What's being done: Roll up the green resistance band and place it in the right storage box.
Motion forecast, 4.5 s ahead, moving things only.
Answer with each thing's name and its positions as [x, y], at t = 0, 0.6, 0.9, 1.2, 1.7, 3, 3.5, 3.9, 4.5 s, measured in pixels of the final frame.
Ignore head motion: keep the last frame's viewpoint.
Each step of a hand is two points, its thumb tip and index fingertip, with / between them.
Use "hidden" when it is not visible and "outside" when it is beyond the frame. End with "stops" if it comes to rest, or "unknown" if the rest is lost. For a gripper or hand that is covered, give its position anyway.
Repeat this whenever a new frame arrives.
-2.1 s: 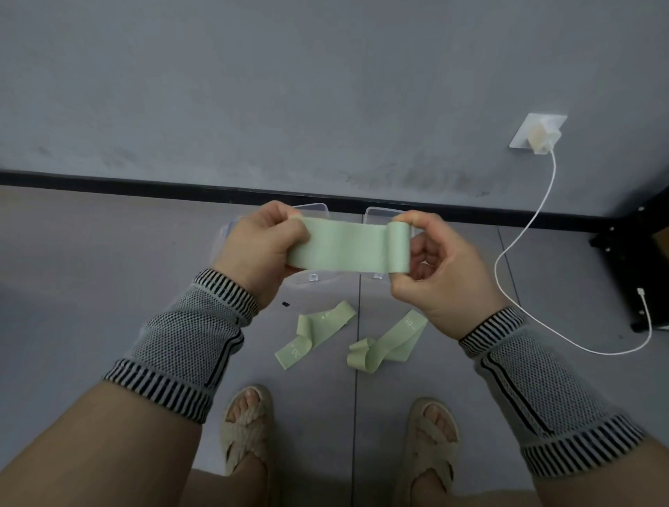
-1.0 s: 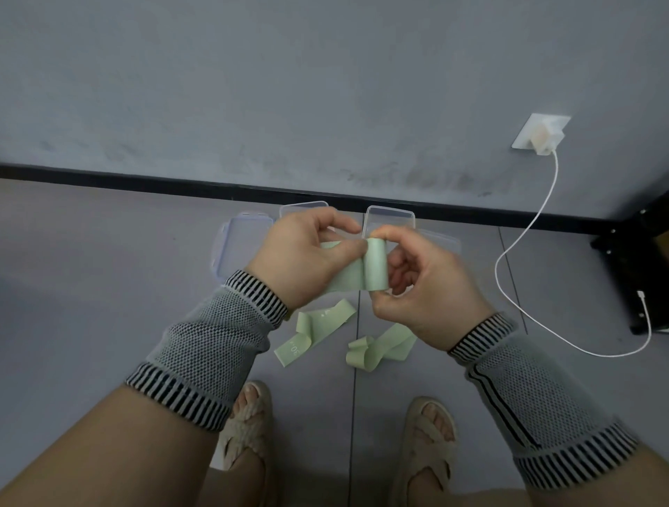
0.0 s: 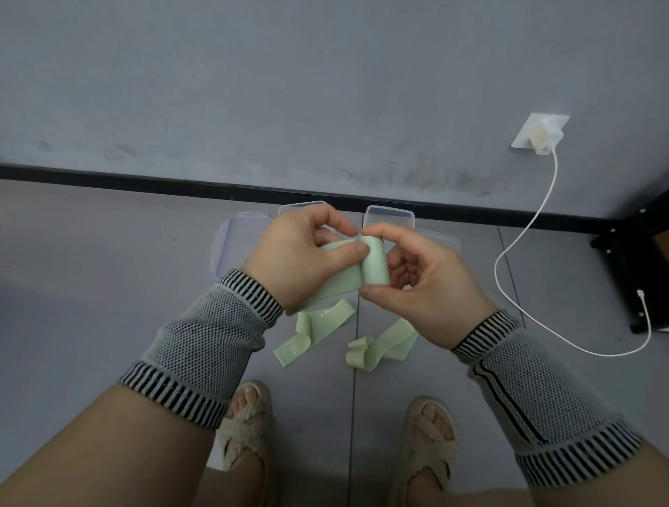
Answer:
green resistance band: [364, 266] [357, 264] [362, 265] [362, 262] [358, 267] [367, 260] [354, 269] [370, 244] [376, 243]
left hand: [365, 244]/[356, 236] [361, 243]/[352, 241] [369, 243]/[363, 238] [371, 244]/[363, 233] [366, 247]/[362, 236] [374, 245]/[388, 228] [368, 252]/[353, 216] [357, 222]/[347, 197] [348, 234]/[346, 206]
right hand: [359, 291]/[359, 231] [371, 255]/[369, 207] [375, 256]/[371, 213] [365, 262]/[361, 219] [369, 254]/[364, 220] [369, 261]/[370, 233] [346, 298]/[348, 225] [358, 269]/[377, 215] [374, 280]/[386, 218]

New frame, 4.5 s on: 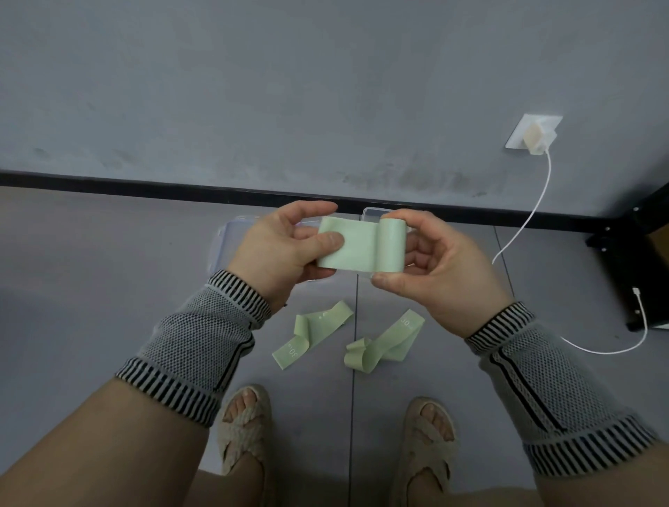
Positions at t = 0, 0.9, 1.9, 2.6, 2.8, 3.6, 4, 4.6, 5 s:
green resistance band: [370, 246] [363, 245] [368, 247] [385, 238] [372, 238] [368, 249] [369, 229] [370, 232] [371, 241]
left hand: [342, 237]/[341, 209] [367, 246]/[355, 213] [371, 249]/[355, 214] [346, 229]/[337, 212] [352, 225]/[345, 215] [371, 240]/[352, 212] [361, 230]/[350, 204] [360, 235]/[356, 223] [359, 231]/[356, 230]
right hand: [369, 282]/[380, 221] [351, 275]/[367, 208] [350, 271]/[366, 214] [389, 249]/[392, 209] [375, 251]/[376, 207] [357, 265]/[358, 211] [375, 240]/[383, 229] [375, 247]/[391, 211] [382, 256]/[383, 219]

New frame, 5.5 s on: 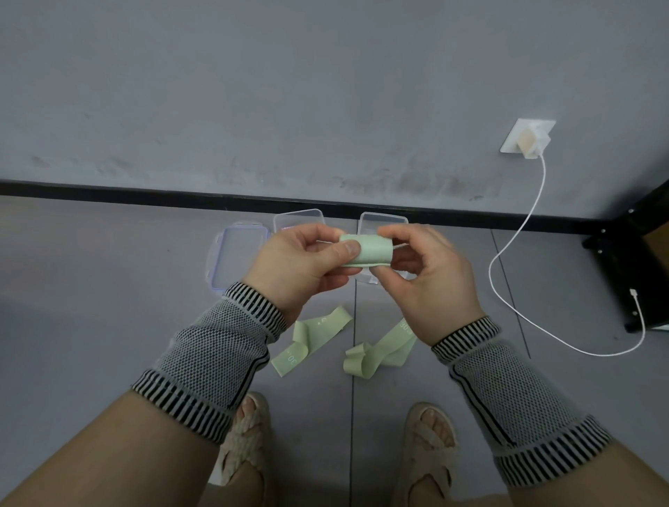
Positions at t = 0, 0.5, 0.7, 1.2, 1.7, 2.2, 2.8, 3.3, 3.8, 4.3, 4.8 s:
green resistance band: [367, 250] [377, 235] [389, 227] [380, 238] [381, 232] [372, 242] stops
left hand: [355, 244]/[352, 238] [368, 242]/[366, 223] [384, 230]/[382, 213] [377, 237]/[376, 232] [363, 240]/[360, 225] [366, 248]/[364, 227] stops
right hand: [370, 264]/[374, 225] [384, 243]/[396, 221] [395, 235]/[404, 215] [385, 241]/[388, 236] [386, 232]/[387, 232] [376, 240]/[379, 241] [377, 235]/[380, 233] stops

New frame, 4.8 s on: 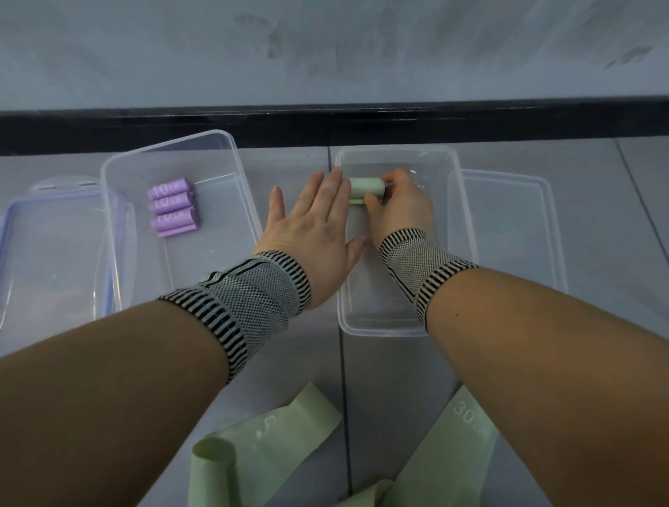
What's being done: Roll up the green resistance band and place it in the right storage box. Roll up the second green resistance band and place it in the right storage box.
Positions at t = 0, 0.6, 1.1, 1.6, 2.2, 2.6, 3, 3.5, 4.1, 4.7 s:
green resistance band: [260, 447] [260, 447] [260, 447] [260, 447] [250, 455] [250, 469] [254, 473] [256, 465] [285, 453] [306, 440]
left hand: [364, 229]/[344, 171] [364, 231]/[344, 171] [370, 271]/[343, 201] outside/[240, 439] outside/[169, 491] outside outside/[221, 492] outside/[213, 505] outside/[229, 479] outside/[272, 457]
right hand: [371, 191]/[379, 180] [368, 193]/[384, 177] [382, 220]/[405, 188] [370, 467]/[382, 407] [293, 451]/[312, 388] [299, 440]/[309, 444] [286, 480]/[282, 482] [277, 490]/[283, 434] [321, 465]/[323, 441] [374, 462]/[361, 412]

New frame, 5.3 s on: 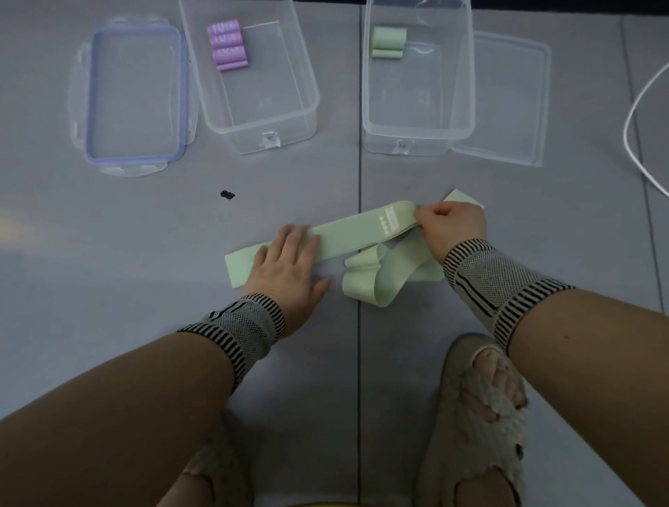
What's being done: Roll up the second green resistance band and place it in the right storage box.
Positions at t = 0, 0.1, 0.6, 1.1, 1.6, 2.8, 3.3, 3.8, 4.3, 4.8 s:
left hand: [328, 274]/[313, 230] [332, 276]/[319, 231] [248, 270]/[246, 232] [351, 259]/[360, 220] [399, 245]/[395, 216] unknown
right hand: [420, 209]/[417, 217] [422, 213]/[418, 210] [301, 282]/[298, 241] [431, 223]/[442, 212] [423, 240]/[399, 223] unknown

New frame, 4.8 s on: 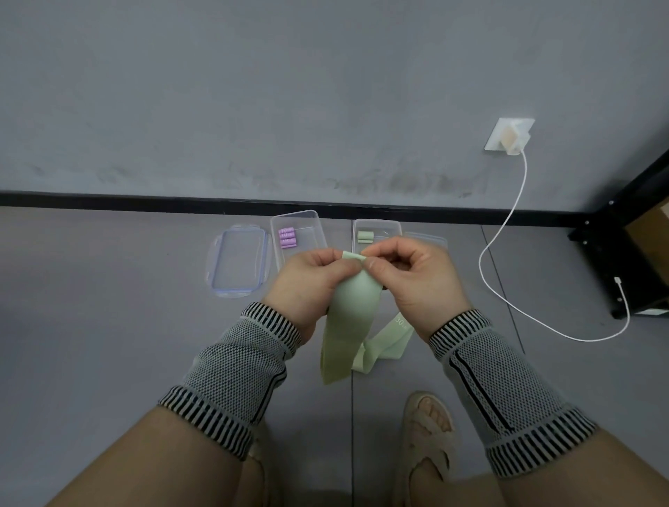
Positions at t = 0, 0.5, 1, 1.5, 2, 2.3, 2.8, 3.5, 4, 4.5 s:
green resistance band: [350, 312] [351, 313] [349, 310] [351, 304] [358, 306] [360, 307] [358, 306] [351, 298] stops
left hand: [358, 263]/[366, 270] [352, 270]/[360, 272] [351, 260]/[361, 271] [353, 252]/[360, 264] [357, 260]/[362, 259] [357, 262]/[365, 255] [357, 262]/[368, 251] [354, 253]/[356, 246] stops
right hand: [363, 261]/[361, 257] [365, 263]/[351, 262] [365, 261]/[352, 260] [365, 243]/[358, 256] [368, 251]/[366, 255] [368, 254]/[369, 253] [366, 258]/[365, 252] [355, 252]/[356, 246] [361, 254]/[364, 248] [360, 257]/[369, 238]

